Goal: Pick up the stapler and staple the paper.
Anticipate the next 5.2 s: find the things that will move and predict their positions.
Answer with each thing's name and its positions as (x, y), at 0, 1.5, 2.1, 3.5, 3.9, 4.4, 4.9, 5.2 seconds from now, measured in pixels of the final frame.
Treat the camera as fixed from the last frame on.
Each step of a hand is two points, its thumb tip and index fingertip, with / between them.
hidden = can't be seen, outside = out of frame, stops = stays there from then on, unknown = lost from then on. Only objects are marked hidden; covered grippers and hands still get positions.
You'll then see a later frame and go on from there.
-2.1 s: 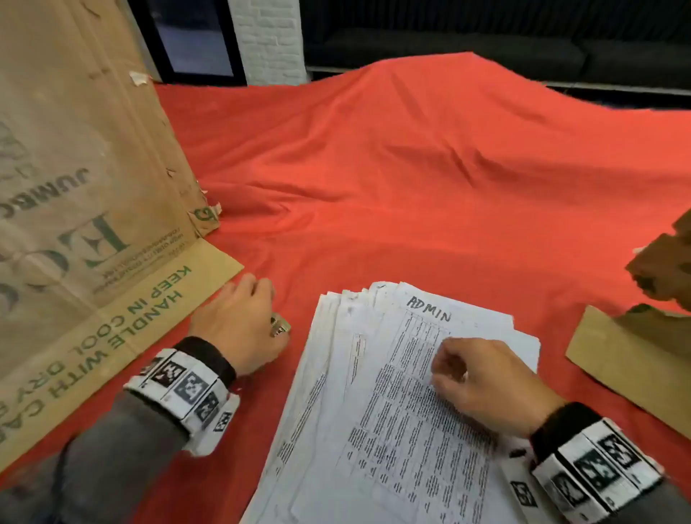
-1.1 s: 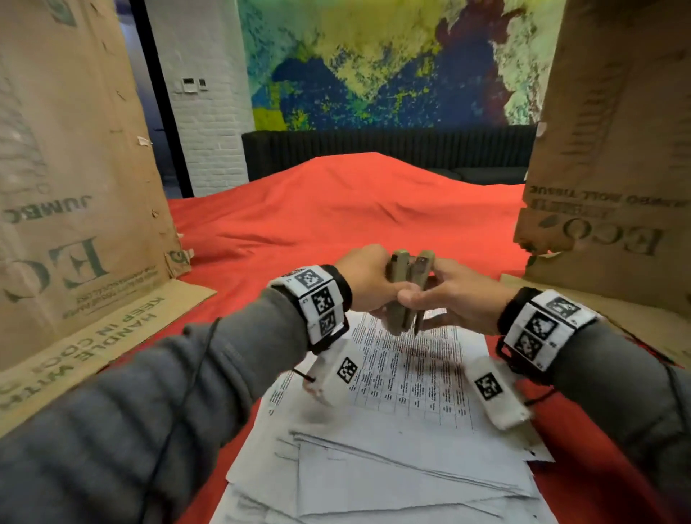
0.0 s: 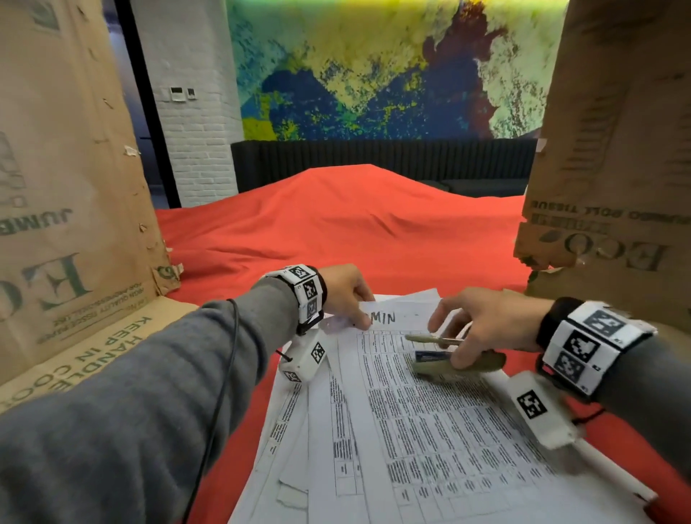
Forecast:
olive-grey stapler: (456, 359) (433, 359) (433, 346) (427, 358) (421, 374) (398, 359) (414, 373) (405, 372)
paper packet marked ADMIN: (448, 421) (462, 451) (465, 464) stops
left hand: (370, 324)/(372, 314) (370, 361)/(381, 336) (378, 429)/(409, 383) (383, 429)/(409, 380) (381, 438)/(403, 388) (378, 438)/(400, 388) stops
right hand: (455, 365)/(435, 338) (404, 348)/(426, 347) (418, 340)/(425, 334) (396, 350)/(416, 344) (391, 351)/(409, 346) (378, 330)/(392, 334) (371, 358)/(392, 346) (370, 345)/(384, 341)

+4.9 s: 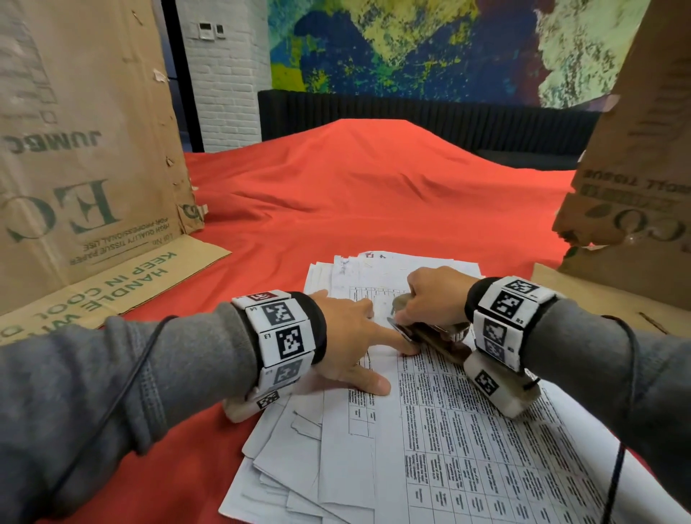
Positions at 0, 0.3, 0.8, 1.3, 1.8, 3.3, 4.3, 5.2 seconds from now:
olive-grey stapler: (434, 333) (424, 332) (408, 323) (424, 292) (451, 262) (458, 335) (459, 313) (527, 306)
left hand: (395, 389)/(414, 346) (392, 386)/(414, 348) (391, 387)/(414, 349) (405, 324)/(393, 309) (367, 276)/(364, 260) (370, 299)/(361, 310) (390, 281)/(394, 287) (501, 296)/(495, 297)
right hand: (392, 314)/(414, 305) (391, 301)/(406, 300) (382, 291)/(394, 296) (417, 272)/(416, 287) (454, 244)/(447, 246) (423, 303)/(458, 309) (444, 303)/(438, 273) (500, 291)/(520, 257)

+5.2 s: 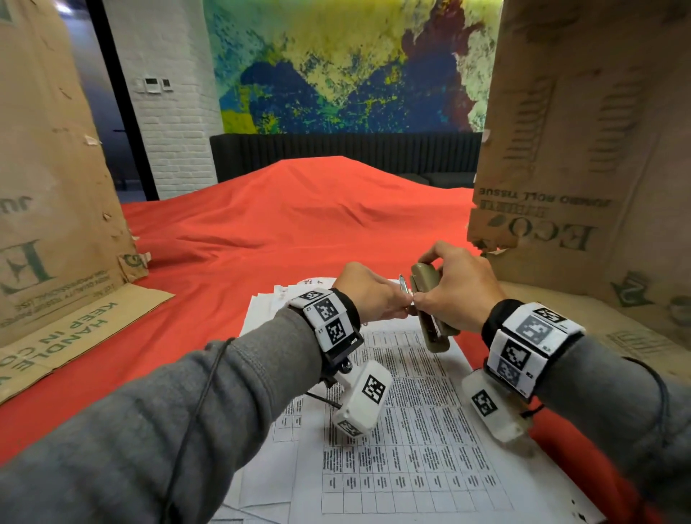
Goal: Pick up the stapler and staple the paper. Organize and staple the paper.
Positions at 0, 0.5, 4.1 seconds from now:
olive-grey stapler: (430, 308) (429, 354) (424, 370)
left hand: (408, 303)/(405, 305) (387, 287)/(384, 283) (338, 334)/(308, 330)
right hand: (406, 298)/(419, 267) (404, 342)/(401, 315) (453, 358)/(449, 344)

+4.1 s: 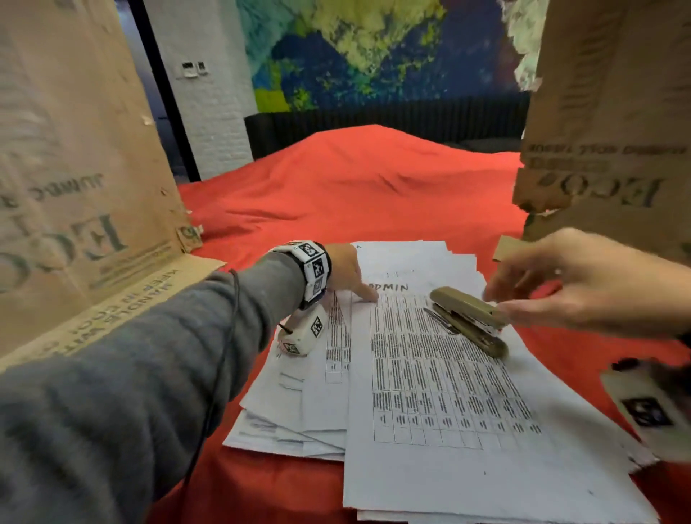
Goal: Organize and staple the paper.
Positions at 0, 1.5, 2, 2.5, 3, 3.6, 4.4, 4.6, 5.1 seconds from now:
olive-grey stapler: (468, 321) (554, 324) (554, 324) (554, 324) (554, 324) (547, 305) (457, 130) (440, 150) (433, 158)
paper packet marked ADMIN: (445, 373) (405, 178) (402, 166) (406, 173) (405, 177) (404, 311) (429, 337) (431, 339) (438, 342)
left hand: (380, 295)/(350, 292) (377, 172)/(367, 159) (368, 159)/(355, 157) (372, 144)/(362, 140) (371, 156)/(360, 168) (385, 255)/(375, 263) (423, 268)/(407, 275) (423, 270)/(409, 277) (419, 272)/(395, 289)
right hand: (498, 308)/(494, 296) (449, 154)/(459, 135) (454, 148)/(456, 136) (450, 142)/(453, 127) (448, 153)/(451, 147) (540, 303)/(555, 305) (464, 103)/(476, 112) (442, 115)/(449, 131) (446, 114)/(438, 143)

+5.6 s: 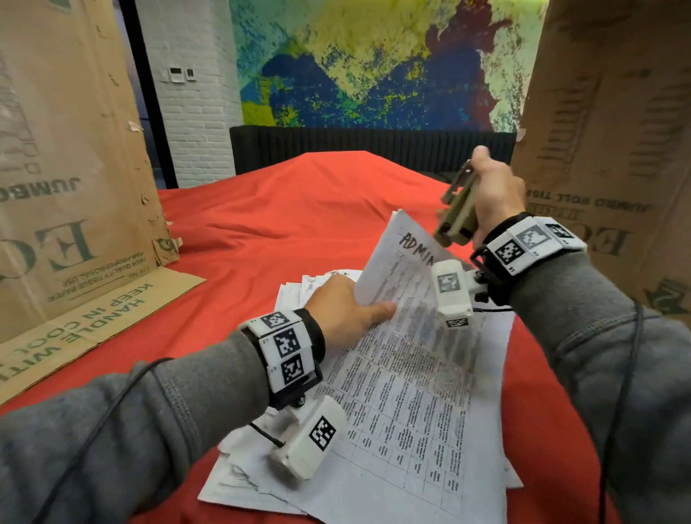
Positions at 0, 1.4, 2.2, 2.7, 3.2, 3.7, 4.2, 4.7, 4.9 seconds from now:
olive-grey stapler: (460, 205) (492, 313) (432, 348) (424, 343) (416, 314) (415, 348) (406, 349) (385, 327) (386, 333)
paper packet marked ADMIN: (410, 373) (173, 329) stops
printed paper packet with torn corner: hidden (390, 378) (444, 434) stops
left hand: (394, 304)/(381, 312) (341, 298)/(322, 290) (392, 399)/(414, 356) (395, 393)/(415, 352) (391, 397)/(408, 353) (379, 397)/(389, 354) stops
right hand: (474, 148)/(465, 176) (470, 300)/(477, 293) (419, 320)/(414, 319) (408, 311)/(411, 308) (404, 287)/(405, 285) (393, 321)/(392, 324) (391, 318)/(390, 318) (377, 298)/(379, 295) (375, 308)/(379, 304)

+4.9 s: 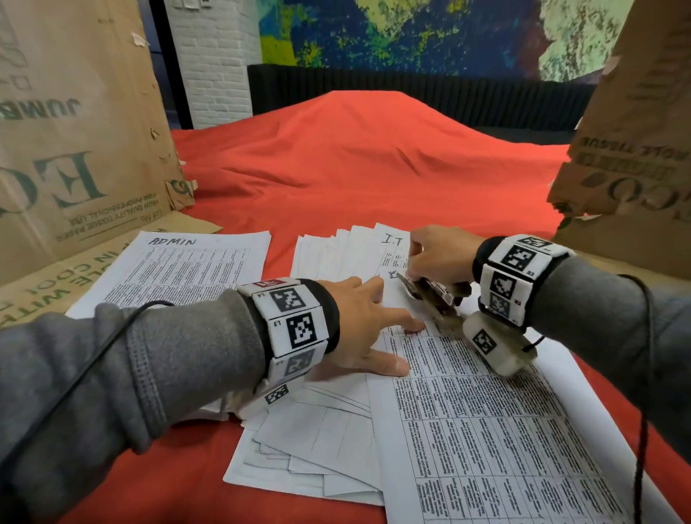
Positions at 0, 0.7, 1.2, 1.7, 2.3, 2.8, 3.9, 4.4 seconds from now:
olive-grey stapler: (432, 300) (430, 315) (432, 316) (432, 322) (437, 283) (471, 287) (507, 341) (537, 359)
left hand: (412, 367)/(421, 320) (395, 338)/(367, 314) (383, 351)/(375, 313) (384, 349)/(377, 314) (383, 321)/(368, 308) (446, 269)/(427, 271) (468, 261)/(464, 269) (558, 283)/(558, 294)
right hand: (411, 269)/(415, 265) (401, 278)/(396, 280) (408, 282)/(398, 290) (404, 289)/(397, 288) (425, 254)/(406, 264) (455, 248)/(434, 257) (477, 308)/(475, 286) (561, 285)/(561, 278)

